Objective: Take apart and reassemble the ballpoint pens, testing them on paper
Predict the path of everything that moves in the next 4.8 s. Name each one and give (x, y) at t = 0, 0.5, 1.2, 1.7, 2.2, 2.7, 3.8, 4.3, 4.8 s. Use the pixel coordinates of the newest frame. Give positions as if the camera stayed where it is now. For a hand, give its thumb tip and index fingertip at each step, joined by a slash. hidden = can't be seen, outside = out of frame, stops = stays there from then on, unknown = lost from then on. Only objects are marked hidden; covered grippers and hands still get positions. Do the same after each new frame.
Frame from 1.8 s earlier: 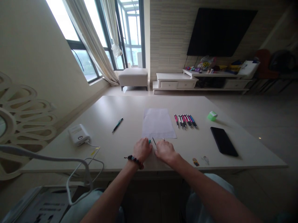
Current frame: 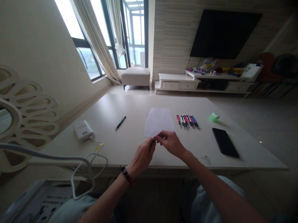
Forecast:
green ballpoint pen (barrel): (151, 145) (144, 143) (136, 141) (144, 144) (147, 145) (147, 145) (148, 146) (147, 143) (151, 138)
thin ink refill: (156, 137) (151, 132) (140, 130) (150, 134) (153, 135) (154, 135) (155, 137) hidden hidden
black pen grip section: hidden hidden (168, 144) (168, 144) (168, 144) (168, 144) (161, 129) (153, 138) (157, 136)
small pen spring: hidden hidden (148, 148) (157, 129) (156, 130) hidden hidden hidden hidden
left hand: (155, 144)/(158, 145) (149, 138)/(151, 139) (140, 136)/(142, 140) (149, 140)/(149, 145) (152, 141)/(153, 146) (152, 141)/(153, 145) (153, 143)/(153, 147) (151, 143)/(153, 143) (154, 141)/(155, 141)
right hand: (154, 138)/(155, 141) (159, 142)/(162, 140) (146, 153)/(147, 149) (159, 127)/(159, 127) (158, 128)/(159, 128) (158, 135)/(160, 134) (166, 124)/(165, 122) (156, 134)/(157, 135) (161, 133)/(164, 143)

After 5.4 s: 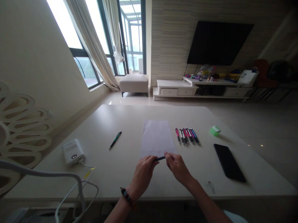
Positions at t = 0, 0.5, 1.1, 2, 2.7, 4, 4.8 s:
green ballpoint pen (barrel): (157, 159) (160, 157) (158, 160) (195, 138) (190, 135) (192, 144) (186, 136)
black pen grip section: (162, 158) (164, 156) (163, 159) (191, 147) (183, 145) stops
left hand: (158, 162)/(160, 161) (161, 161)/(162, 160) (159, 163)/(160, 164) (171, 169)/(173, 164) (178, 170)/(181, 159) unknown
right hand: (166, 153)/(169, 165) (168, 152)/(171, 162) (165, 157)/(168, 167) (188, 138)/(184, 138) (193, 128)/(190, 142) (180, 143)/(179, 147) (182, 140)/(183, 134)

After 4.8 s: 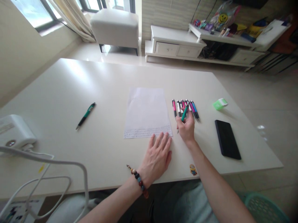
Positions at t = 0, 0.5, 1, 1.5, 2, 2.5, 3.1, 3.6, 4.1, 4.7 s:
green ballpoint pen (barrel): (185, 112) (181, 107) (178, 108) stops
green ballpoint pen (barrel): (88, 112) (88, 112) (88, 112) (92, 111) (133, 121) (145, 134) (145, 153) (141, 149) stops
black pen grip section: (180, 125) hidden hidden hidden (179, 118) stops
black pen grip section: (81, 123) (81, 123) (100, 126) (121, 128) (144, 131) (151, 133) (149, 150) (146, 148) (148, 149) (147, 151)
left hand: (171, 152)/(173, 139) (168, 153)/(173, 141) (103, 118)/(102, 114) (89, 120)/(88, 123) (143, 138)/(146, 134) (145, 140)/(146, 135) (143, 161)/(146, 158) (140, 157)/(143, 154) stops
right hand: (178, 117)/(181, 110) (177, 111)/(182, 100) (177, 111)/(178, 106) (176, 113)/(174, 112) (150, 137)/(145, 145) (156, 135)/(157, 145) (150, 150)/(156, 165) (146, 155)/(147, 157) (145, 159)/(145, 155) (145, 157)/(145, 154)

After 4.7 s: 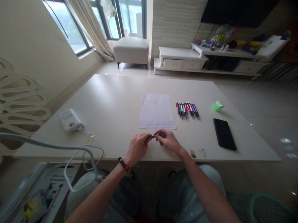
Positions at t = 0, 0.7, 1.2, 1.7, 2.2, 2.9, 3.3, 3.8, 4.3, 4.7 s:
thin ink refill: hidden hidden hidden (157, 130) (155, 129) (157, 129) (157, 130) (157, 129) (156, 129) (162, 126)
black pen grip section: (156, 136) (156, 136) (159, 130) (172, 121) (165, 133) (165, 133) (168, 138) stops
right hand: (155, 135)/(155, 136) (156, 136)/(155, 136) (160, 129)/(157, 127) (172, 120)/(170, 116) (164, 135)/(165, 126) (164, 136)/(164, 128) (162, 130)/(161, 130) (165, 129)/(166, 132) (164, 130)/(164, 132) (164, 126)/(162, 126)

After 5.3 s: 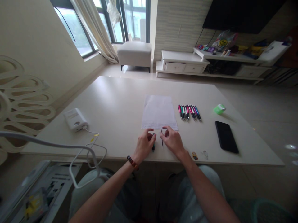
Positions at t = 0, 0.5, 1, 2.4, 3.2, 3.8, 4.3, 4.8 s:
green ballpoint pen (barrel): (153, 143) (160, 138) (160, 138) (158, 136) (154, 136) (156, 137) (147, 138) (145, 139)
thin ink refill: (162, 139) (162, 137) (162, 137) (162, 137) (174, 123) (164, 130) (152, 125) (150, 126)
left hand: (156, 135)/(155, 131) (154, 134)/(153, 134) (124, 160)/(123, 168) (160, 136)/(157, 136) (158, 137)/(159, 133) (160, 138)/(162, 133) (151, 135)/(155, 135) (148, 135)/(151, 134)
right hand: (162, 133)/(162, 128) (179, 126)/(178, 127) (207, 161)/(204, 169) (169, 144)/(168, 145) (171, 129)/(167, 129) (164, 133)/(161, 132) (167, 132)/(166, 130) (165, 135)/(164, 135)

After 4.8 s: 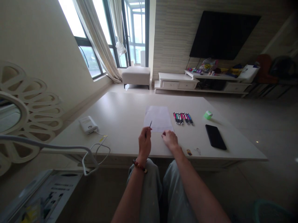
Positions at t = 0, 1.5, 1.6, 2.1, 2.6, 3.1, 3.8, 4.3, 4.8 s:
green ballpoint pen (barrel): (147, 133) (153, 136) (153, 136) (153, 137) (152, 137) (150, 137) (154, 137) (160, 134) (156, 123)
thin ink refill: (150, 125) (160, 130) (160, 130) (158, 130) (158, 131) (157, 131) (159, 132) hidden hidden
black pen grip section: hidden hidden hidden hidden (174, 132) (169, 128) (164, 127) (165, 130) (159, 121)
small pen spring: (162, 135) (163, 127) (164, 126) hidden hidden hidden hidden hidden hidden
left hand: (149, 129)/(152, 130) (157, 134)/(158, 137) (157, 134)/(158, 137) (156, 134)/(157, 137) (156, 134)/(157, 138) (154, 136)/(155, 139) (158, 135)/(159, 139) (163, 134)/(164, 135) (158, 125)/(159, 124)
right hand: (163, 135)/(162, 136) (165, 126)/(165, 124) (166, 125)/(166, 124) (162, 130)/(163, 127) (172, 133)/(173, 131) (173, 126)/(174, 124) (168, 125)/(170, 122) (166, 127)/(167, 126) (162, 117)/(162, 122)

